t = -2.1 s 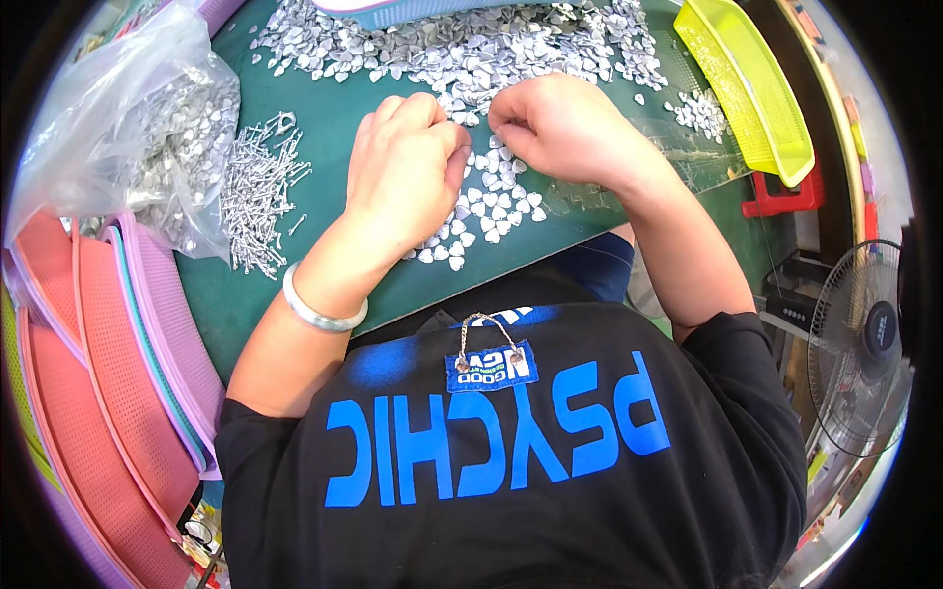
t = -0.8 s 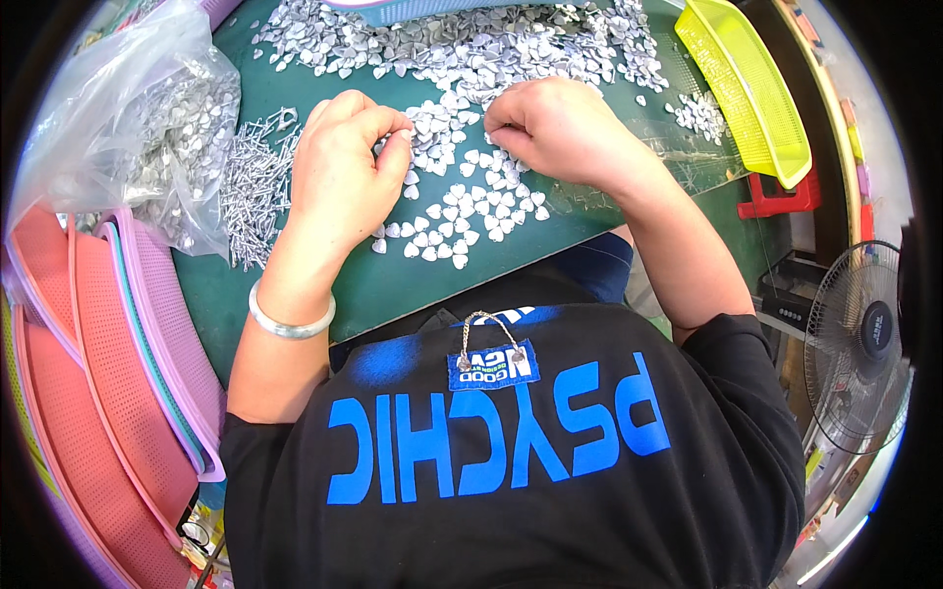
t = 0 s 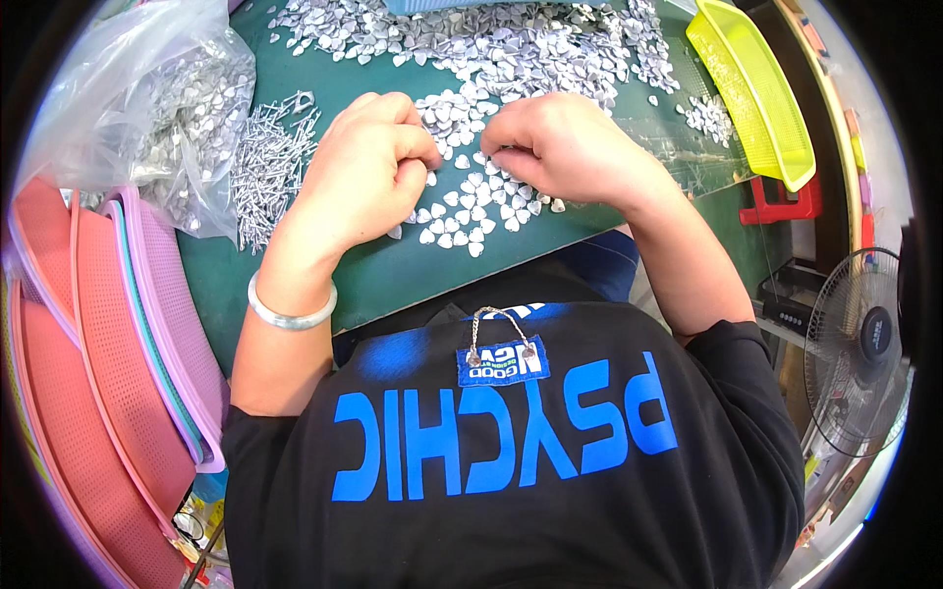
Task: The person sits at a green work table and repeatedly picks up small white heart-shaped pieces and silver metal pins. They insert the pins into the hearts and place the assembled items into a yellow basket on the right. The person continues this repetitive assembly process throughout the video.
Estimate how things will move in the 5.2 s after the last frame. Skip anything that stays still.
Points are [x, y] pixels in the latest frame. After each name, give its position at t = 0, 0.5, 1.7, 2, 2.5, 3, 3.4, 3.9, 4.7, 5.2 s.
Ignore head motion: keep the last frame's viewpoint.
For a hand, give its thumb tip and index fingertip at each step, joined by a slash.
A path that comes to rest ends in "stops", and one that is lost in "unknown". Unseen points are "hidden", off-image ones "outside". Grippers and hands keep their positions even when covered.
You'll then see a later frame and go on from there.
left hand: [406, 159]/[429, 159] [401, 159]/[411, 152] [415, 180]/[411, 168] [424, 183]/[413, 174] [398, 185]/[389, 177] [413, 158]/[402, 147] [415, 161]/[404, 151] [405, 169]/[393, 157] [401, 176]/[397, 165] [399, 190]/[390, 181]
right hand: [503, 157]/[497, 156] [472, 164]/[483, 158] outside [468, 112]/[468, 105] [454, 170]/[454, 168] [469, 148]/[461, 146] [462, 146]/[452, 139] [469, 140]/[467, 138] [456, 147]/[455, 145] [449, 180]/[442, 172]

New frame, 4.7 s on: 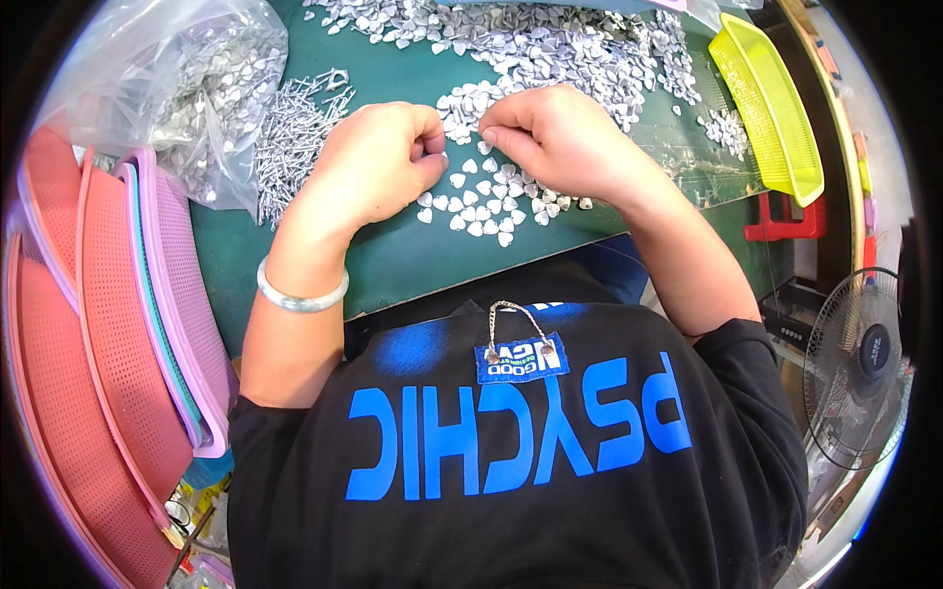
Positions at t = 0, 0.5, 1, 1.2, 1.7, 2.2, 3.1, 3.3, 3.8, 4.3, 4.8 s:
left hand: [431, 163]/[428, 151] [428, 176]/[420, 166] [430, 137]/[431, 118] [436, 142]/[440, 122] [433, 139]/[435, 128] [422, 131]/[421, 127] [409, 128]/[411, 114] [426, 126]/[421, 112] [386, 116]/[398, 104] [435, 129]/[426, 103] [425, 120]/[426, 105]
right hand: [490, 138]/[488, 137] [480, 170]/[473, 162] [484, 136]/[468, 125] [473, 133]/[469, 129] [481, 154]/[479, 156] [473, 139]/[469, 135] [469, 132]/[473, 127] [496, 88]/[487, 78] [458, 122]/[439, 109] [474, 99]/[459, 79] [480, 120]/[468, 107]

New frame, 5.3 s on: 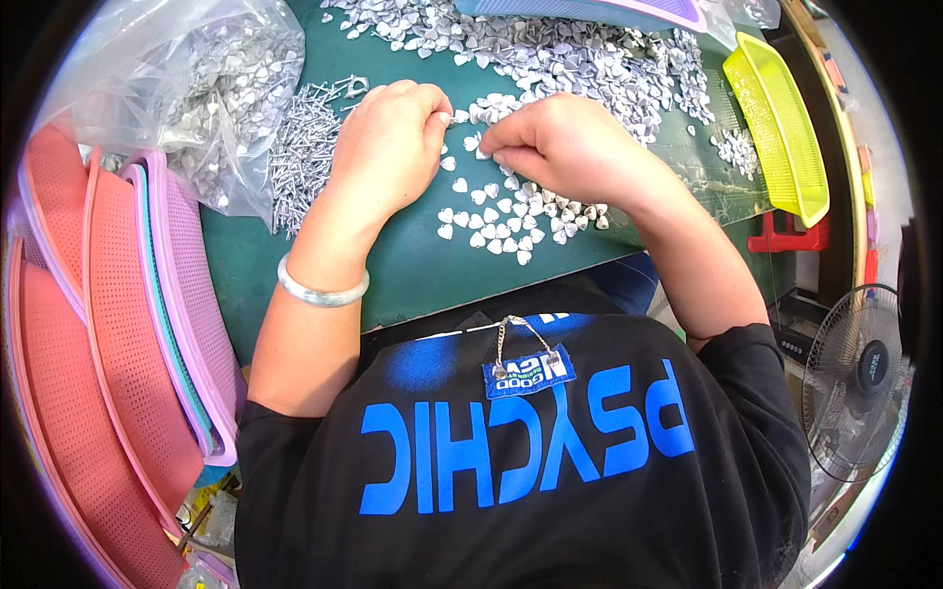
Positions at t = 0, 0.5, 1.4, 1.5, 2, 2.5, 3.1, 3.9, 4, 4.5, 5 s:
small silver-white heart piece: hidden hidden hidden hidden hidden [491, 147] [495, 160] [510, 139] [527, 120] hidden hidden
left hand: [442, 117]/[442, 113] [433, 128]/[440, 117] [388, 109]/[373, 115] [371, 109]/[350, 111] [440, 148]/[468, 143] [450, 151]/[475, 142] [454, 162]/[477, 151] [472, 170]/[470, 158] [475, 166]/[470, 156] [457, 136]/[475, 126] [452, 143]/[476, 138]
right hand: [504, 157]/[491, 145] [492, 146]/[487, 148] [504, 74]/[496, 77] [520, 76]/[509, 74] [522, 149]/[520, 148] [504, 152]/[503, 144] [512, 163]/[507, 155] [517, 142]/[511, 141] [534, 118]/[526, 117] outside [527, 159]/[524, 152]

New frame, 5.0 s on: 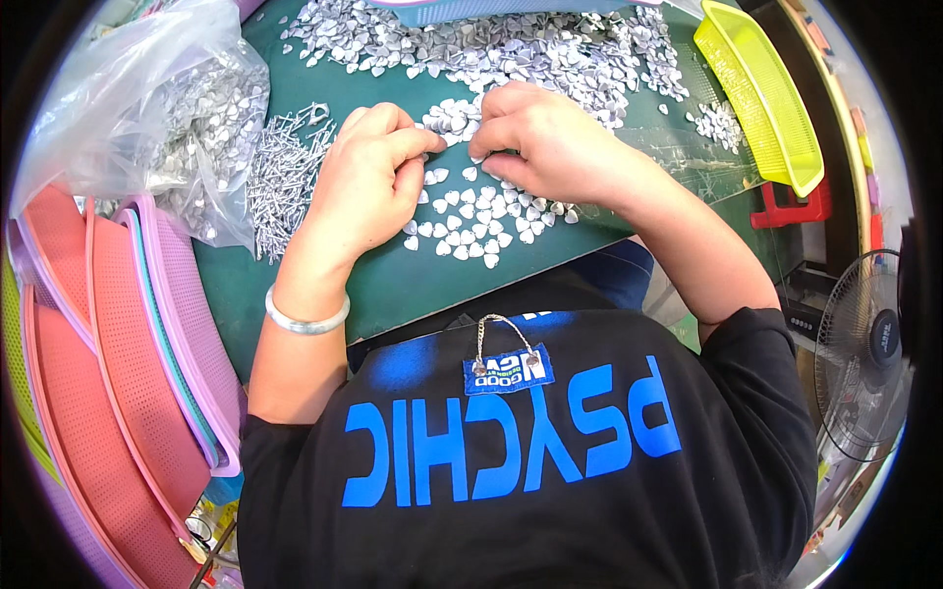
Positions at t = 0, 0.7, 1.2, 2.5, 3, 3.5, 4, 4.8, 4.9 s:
left hand: [415, 156]/[437, 147] [408, 153]/[437, 141] [404, 162]/[433, 152] [385, 156]/[417, 147] [377, 154]/[412, 146] [386, 167]/[420, 160] [424, 170]/[433, 156] stops
right hand: [490, 162]/[486, 155] outside [560, 197]/[538, 174] [550, 171]/[517, 155] [520, 183]/[485, 170] [496, 196]/[454, 177] [499, 157]/[482, 146] [483, 141]/[479, 134] [486, 145]/[482, 137]

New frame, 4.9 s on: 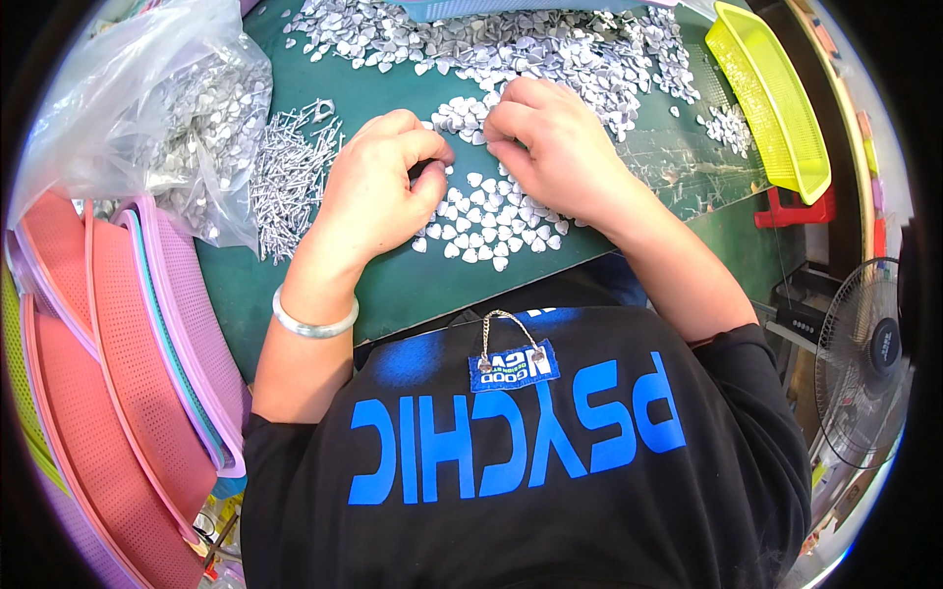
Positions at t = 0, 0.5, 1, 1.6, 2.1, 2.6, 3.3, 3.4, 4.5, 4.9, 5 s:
left hand: [431, 164]/[445, 152] [420, 138]/[435, 118] [409, 138]/[436, 127] [423, 155]/[460, 140] [412, 150]/[447, 137] [420, 165]/[457, 150] [414, 166]/[449, 154] [413, 167]/[450, 155] [439, 166]/[481, 148] [439, 170]/[476, 162] [438, 166]/[471, 159]
right hand: [494, 145]/[490, 136] [480, 144]/[489, 137] [497, 136]/[492, 137] [526, 157]/[514, 152] [510, 152]/[520, 153] [519, 165]/[519, 162] [538, 161]/[517, 161] [539, 161]/[519, 159] [533, 106]/[530, 107] [523, 141]/[520, 130] [514, 149]/[517, 135]

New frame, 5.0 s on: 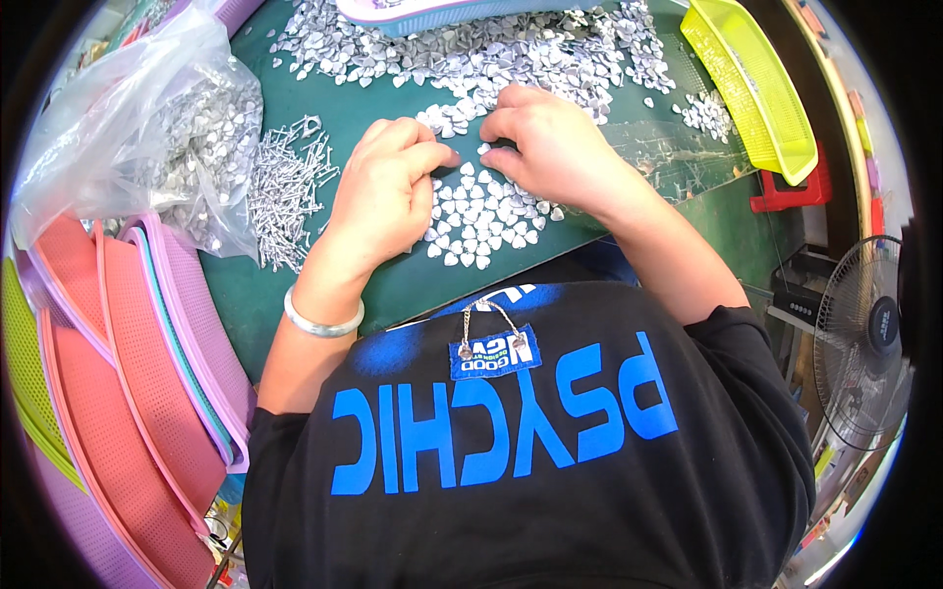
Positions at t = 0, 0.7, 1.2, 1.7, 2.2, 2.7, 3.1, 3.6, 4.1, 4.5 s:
left hand: [420, 172]/[451, 163] [398, 160]/[429, 139] [397, 153]/[427, 128] [412, 180]/[450, 167] [421, 156]/[441, 140] [435, 158]/[442, 143] [438, 159]/[443, 145] [438, 160]/[443, 146] [436, 160]/[448, 146] [460, 161]/[466, 151]
right hand: [491, 150]/[494, 137] [623, 83]/[620, 81] [679, 82]/[669, 73] outside [491, 138]/[478, 130] [484, 145]/[475, 137] [483, 147]/[472, 135] [489, 127]/[480, 111] [503, 155]/[484, 144] [510, 126]/[500, 123]

